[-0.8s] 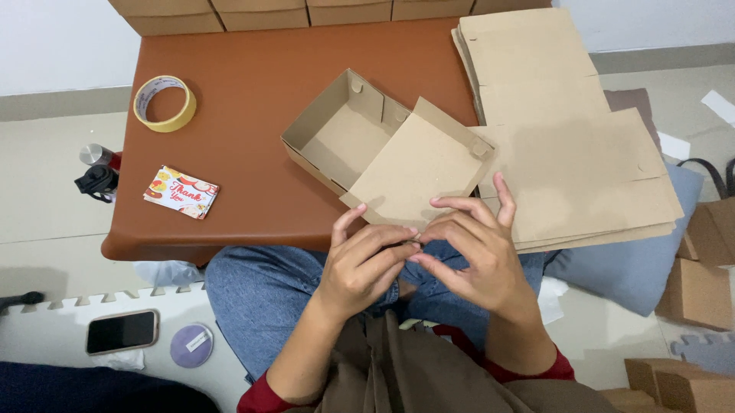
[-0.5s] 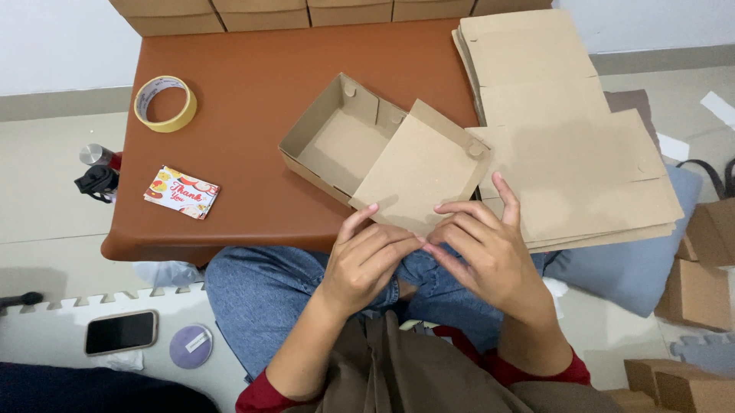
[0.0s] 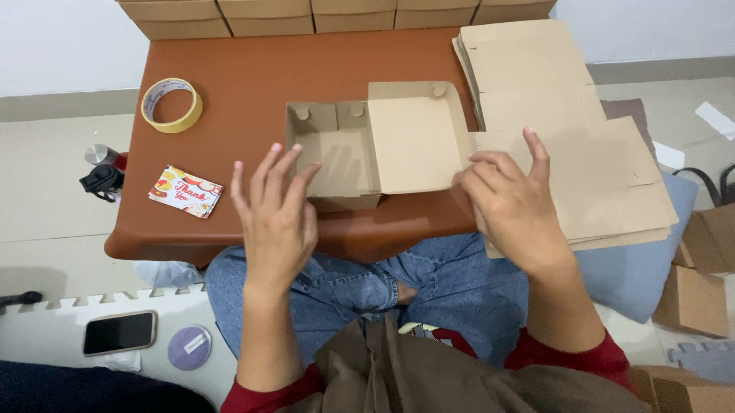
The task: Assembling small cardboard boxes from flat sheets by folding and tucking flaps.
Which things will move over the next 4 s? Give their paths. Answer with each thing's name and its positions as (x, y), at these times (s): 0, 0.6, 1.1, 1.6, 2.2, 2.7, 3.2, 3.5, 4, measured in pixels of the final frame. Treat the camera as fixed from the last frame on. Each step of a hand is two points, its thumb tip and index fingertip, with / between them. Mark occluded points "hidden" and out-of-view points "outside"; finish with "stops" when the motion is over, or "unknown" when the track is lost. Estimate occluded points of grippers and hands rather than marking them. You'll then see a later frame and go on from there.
brown cardboard box with hinged lid: (374, 147) (367, 133) (343, 115) stops
single thank-you card: (186, 192) (186, 192) (186, 192) (186, 192) (174, 199) (165, 203) (322, 160) (345, 146) (350, 149)
left hand: (301, 195)/(316, 169) (336, 236)/(355, 200) (306, 199)/(313, 189) (128, 200)/(119, 171) (153, 214)/(145, 198) (149, 215)/(148, 205) (282, 175)/(280, 169) (313, 136)/(319, 143) (323, 146)/(325, 150)
right hand: (470, 183)/(458, 182) (369, 237)/(367, 205) (389, 183)/(386, 181) (201, 232)/(188, 215) (197, 207)/(196, 205) (178, 198)/(172, 195) (366, 157)/(360, 158) (363, 127)/(369, 133) (368, 143)/(372, 141)

